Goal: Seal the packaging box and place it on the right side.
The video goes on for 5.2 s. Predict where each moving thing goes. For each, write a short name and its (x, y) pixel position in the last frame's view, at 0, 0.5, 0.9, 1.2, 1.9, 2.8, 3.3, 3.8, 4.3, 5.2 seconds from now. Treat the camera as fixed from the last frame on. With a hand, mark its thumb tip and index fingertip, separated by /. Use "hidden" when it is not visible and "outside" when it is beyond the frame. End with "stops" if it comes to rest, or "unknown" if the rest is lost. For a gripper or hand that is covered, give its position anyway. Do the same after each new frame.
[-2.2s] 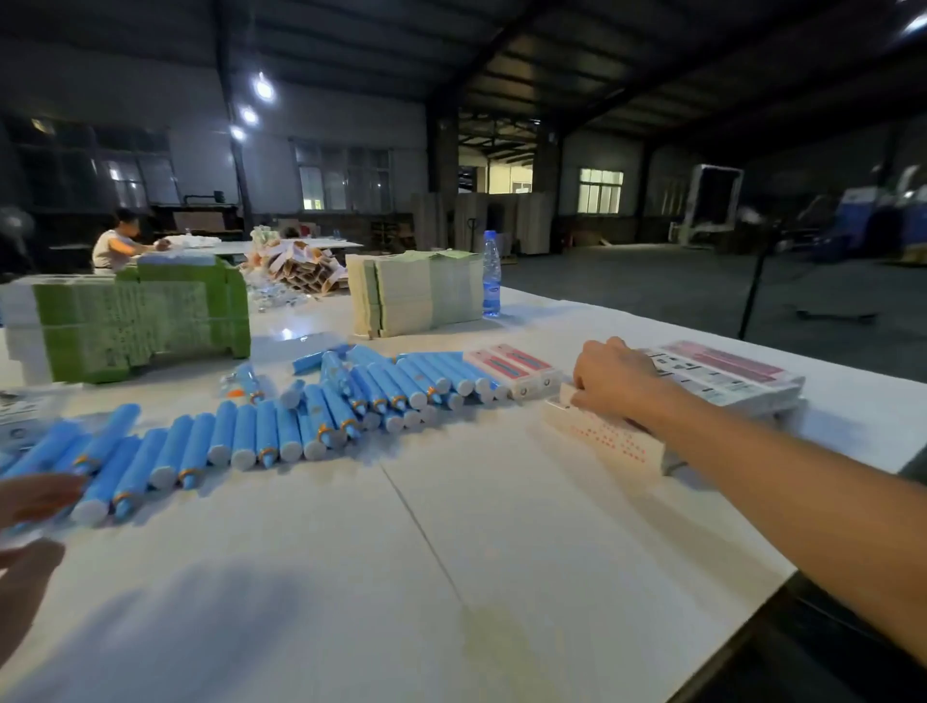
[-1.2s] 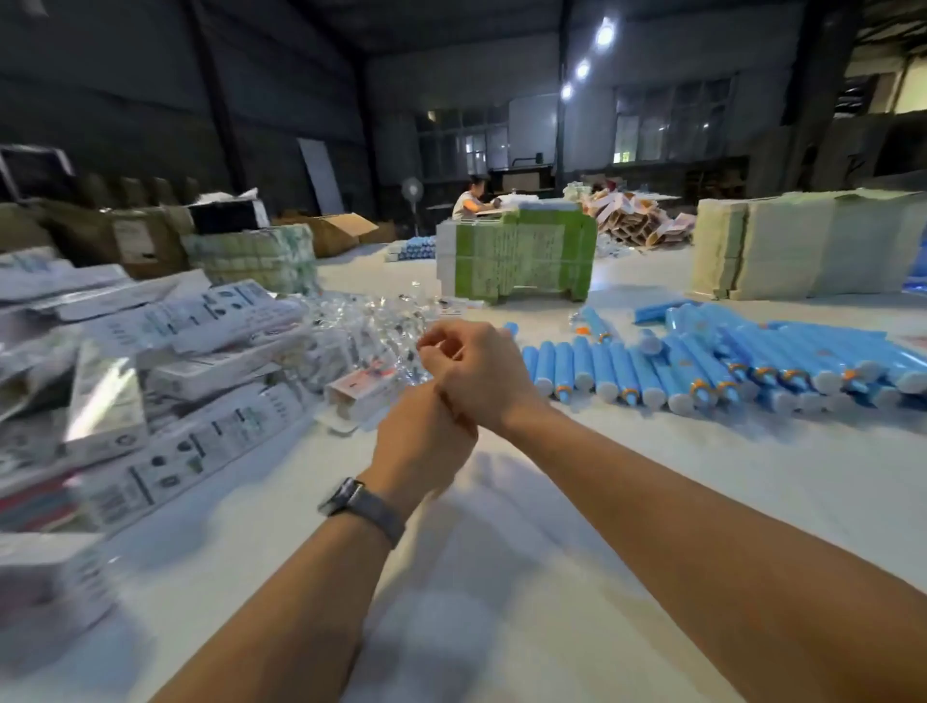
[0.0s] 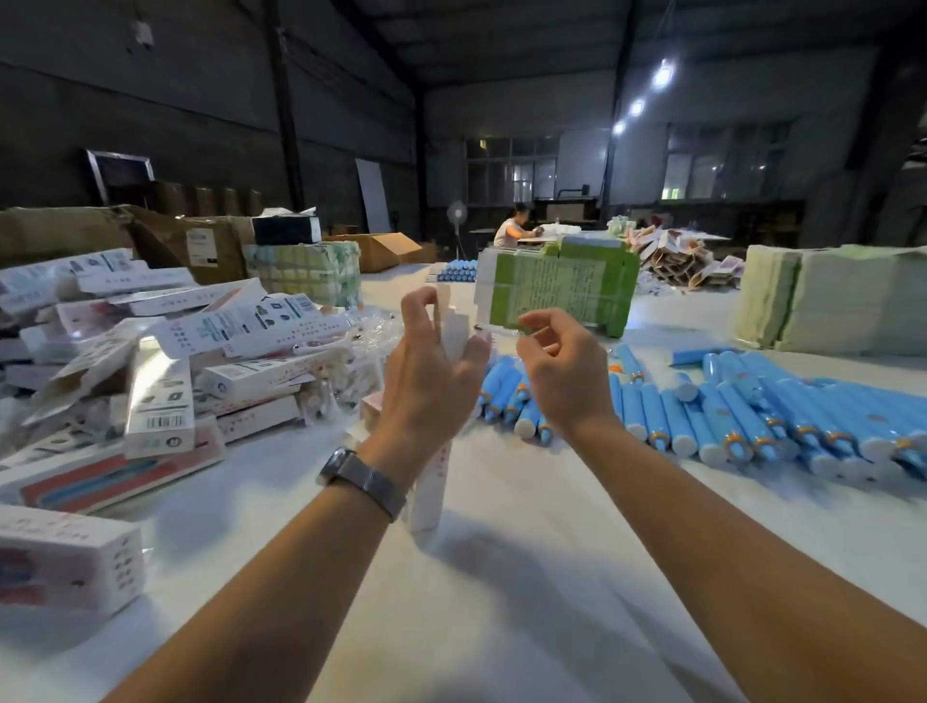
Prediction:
white and pink toothbrush box: (437, 428) (468, 409) (462, 400) (488, 429) (517, 433) (390, 389) (394, 383) (470, 393) (476, 394) (518, 417)
blue toothbrush handle tube: hidden (595, 393) (581, 305) (602, 235) (553, 256) hidden hidden hidden hidden hidden
wrapped white brush head: hidden hidden hidden hidden hidden hidden (448, 380) (534, 255) hidden hidden
left hand: (485, 326)/(451, 290) (506, 360)/(418, 295) (495, 392)/(444, 354) (483, 404)/(494, 369) (543, 411)/(524, 383) (405, 355)/(391, 332) (428, 361)/(389, 339) (511, 395)/(481, 350) (499, 387)/(468, 350) (500, 371)/(475, 316)
right hand: (526, 338)/(516, 323) (583, 417)/(591, 407) (619, 240)/(621, 274) (715, 138)/(665, 165) (583, 126)/(571, 156) (501, 338)/(486, 330) (454, 393)/(444, 394) (532, 228)/(566, 202) (475, 337)/(473, 350) (506, 340)/(532, 304)

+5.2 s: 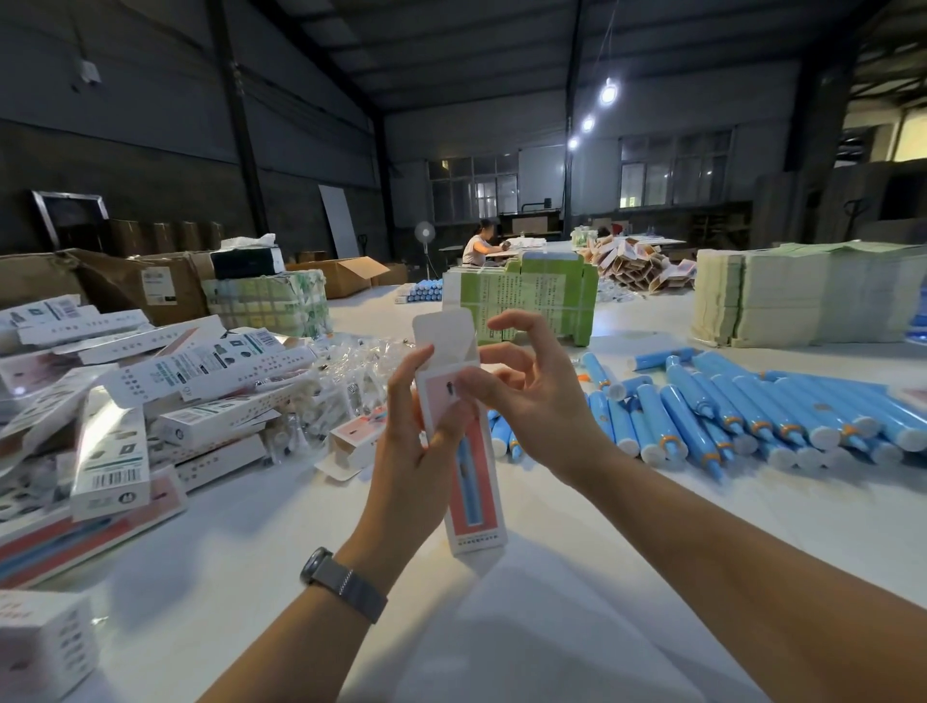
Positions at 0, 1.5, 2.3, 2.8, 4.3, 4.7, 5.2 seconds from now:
white and pink toothbrush box: (463, 452) (470, 464) (469, 464) (467, 460) (470, 458) (518, 446) outside
left hand: (459, 397)/(430, 345) (447, 389)/(442, 368) (440, 387)/(447, 358) (441, 387)/(453, 350) (424, 380)/(445, 374) (445, 406)/(450, 346) unknown
right hand: (462, 367)/(486, 328) (460, 362)/(465, 366) (465, 361)/(450, 365) (464, 354)/(457, 363) (454, 363)/(448, 355) (457, 385)/(472, 340) outside

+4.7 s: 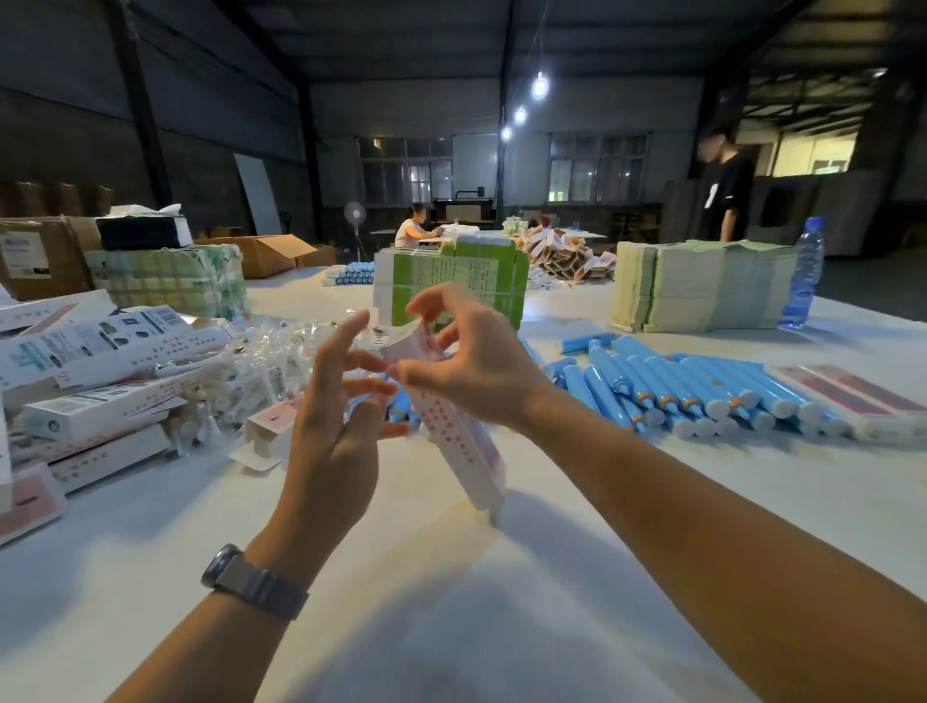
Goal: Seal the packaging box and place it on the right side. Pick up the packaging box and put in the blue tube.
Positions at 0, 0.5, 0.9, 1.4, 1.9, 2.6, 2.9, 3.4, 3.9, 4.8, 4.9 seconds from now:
white and pink toothbrush box: (452, 423) outside outside hidden hidden hidden hidden hidden hidden hidden hidden
white and pink toothbrush box: (275, 426) (275, 426) (275, 426) (275, 426) (289, 412) (341, 342) (379, 339) (378, 385) (382, 390) (375, 414) (377, 417)
blue toothbrush handle tube: hidden hidden hidden hidden hidden hidden hidden hidden (459, 398) (455, 317) (461, 284)
right hand: (390, 363)/(405, 317) (840, 388)/(874, 402) outside (394, 361)/(378, 354) (321, 355)/(299, 345) (338, 392)/(328, 303) (363, 318)/(386, 310) (455, 410)/(428, 396) (447, 432)/(433, 426) (491, 227)/(467, 251) (510, 187)/(478, 210)

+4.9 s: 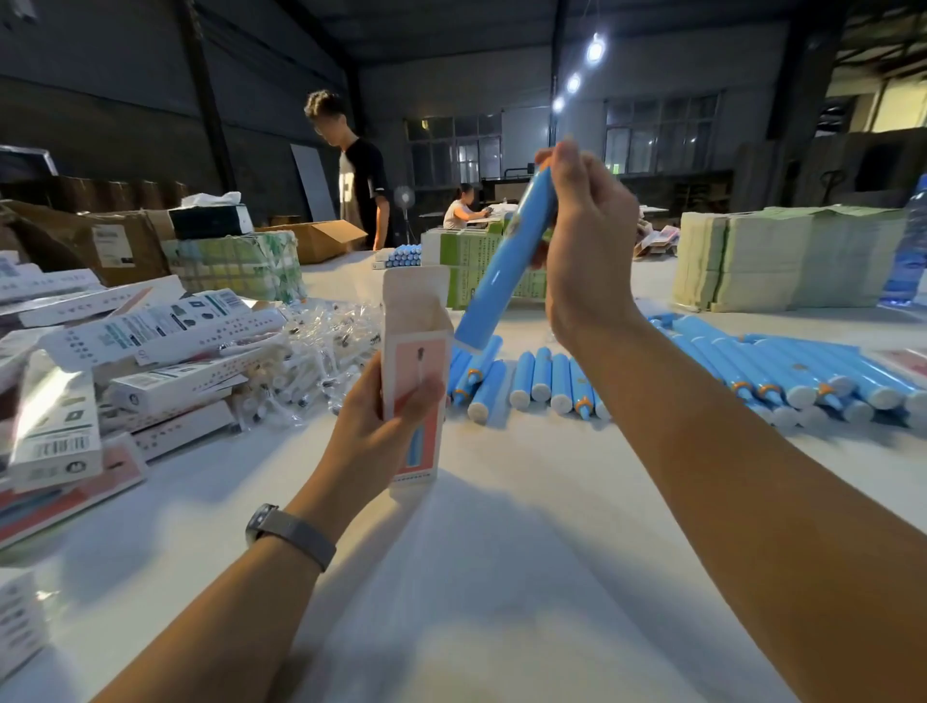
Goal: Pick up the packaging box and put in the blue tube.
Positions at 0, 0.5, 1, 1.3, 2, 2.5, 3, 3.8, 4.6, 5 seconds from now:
white and pink toothbrush box: (417, 396) (422, 400) (398, 391) (325, 367) (386, 384) (431, 390) (422, 383) (428, 411) (427, 426) (424, 424)
blue toothbrush handle tube: (507, 258) (447, 262) hidden hidden hidden hidden hidden hidden hidden hidden
left hand: (441, 379)/(437, 355) (443, 376)/(445, 357) (417, 368)/(416, 352) (346, 353)/(315, 352) (401, 354)/(378, 347) (459, 379)/(429, 340) (460, 378)/(431, 339) (403, 344)/(413, 310) (403, 341)/(425, 319) (396, 335)/(387, 315)
right hand: (562, 147)/(526, 175) (441, 181)/(455, 161) (408, 296)/(418, 305) (433, 345)/(416, 332) (440, 250)/(449, 222) (443, 230)/(458, 204) (425, 297)/(440, 309) (416, 335)/(444, 286) (424, 336)/(436, 317) (414, 335)/(428, 286)

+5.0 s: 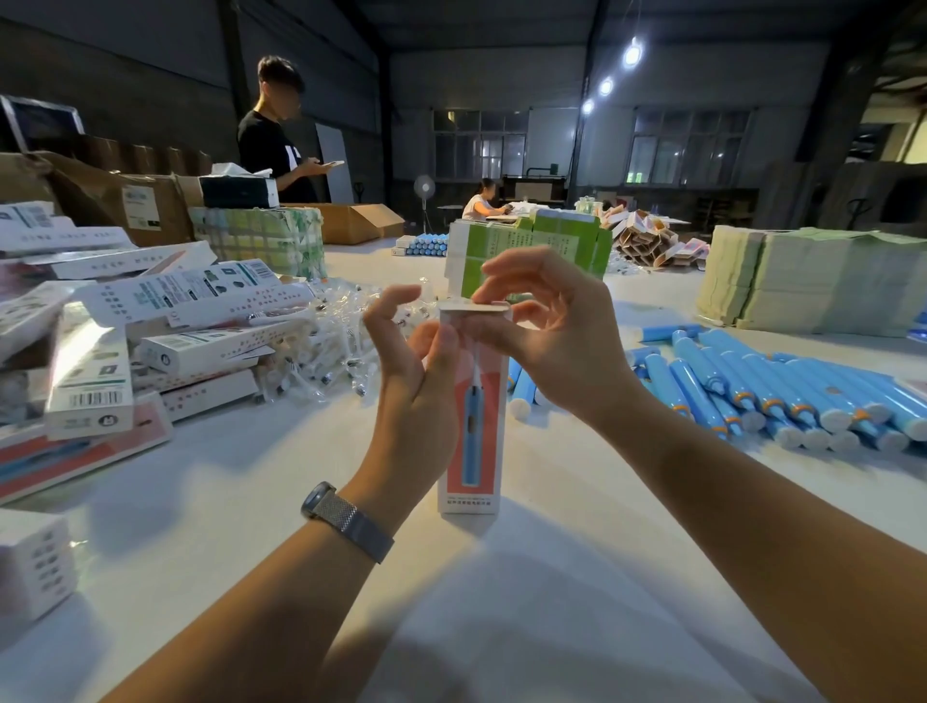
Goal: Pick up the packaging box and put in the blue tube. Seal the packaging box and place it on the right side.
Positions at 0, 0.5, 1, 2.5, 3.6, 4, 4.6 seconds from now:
white and pink toothbrush box: (472, 410) (471, 410) (471, 414) (476, 417) hidden hidden outside
left hand: (444, 319)/(438, 297) (446, 322)/(465, 307) (453, 318)/(454, 300) (456, 317)/(457, 319) unknown
right hand: (462, 320)/(483, 273) (478, 317)/(474, 301) (472, 311)/(469, 305) (481, 309)/(473, 305) unknown

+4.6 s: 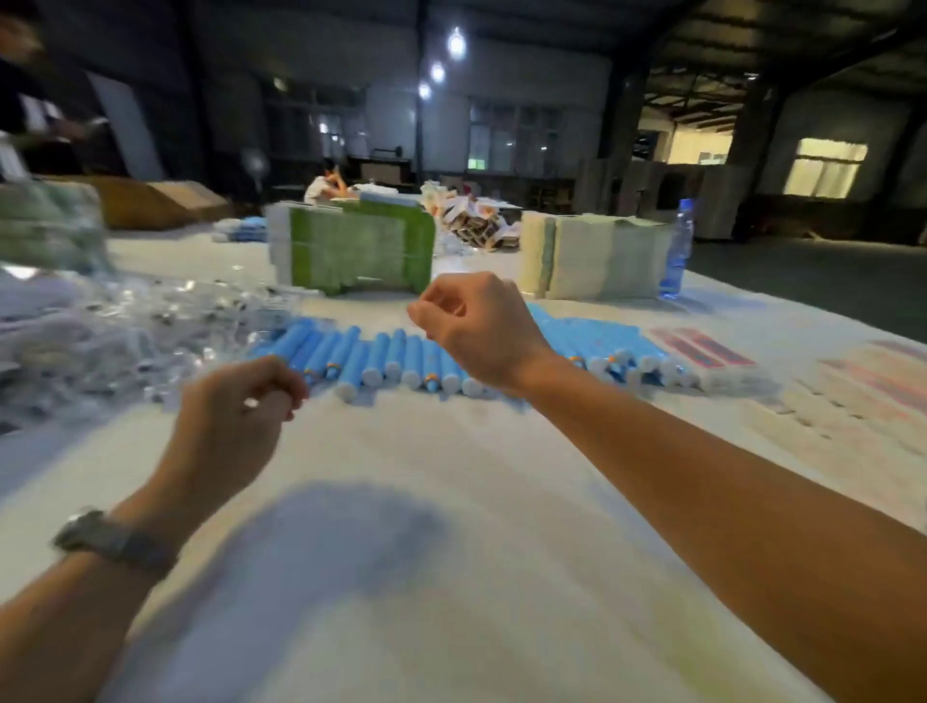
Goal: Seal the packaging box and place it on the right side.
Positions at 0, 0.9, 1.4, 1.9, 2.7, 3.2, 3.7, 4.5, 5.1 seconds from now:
white and pink toothbrush box: hidden outside (267, 331) (304, 372) (300, 379) (282, 391) (274, 390) (267, 396) (93, 361)
blue toothbrush handle tube: hidden hidden hidden hidden (427, 351) (427, 348) (404, 207) (267, 279) hidden

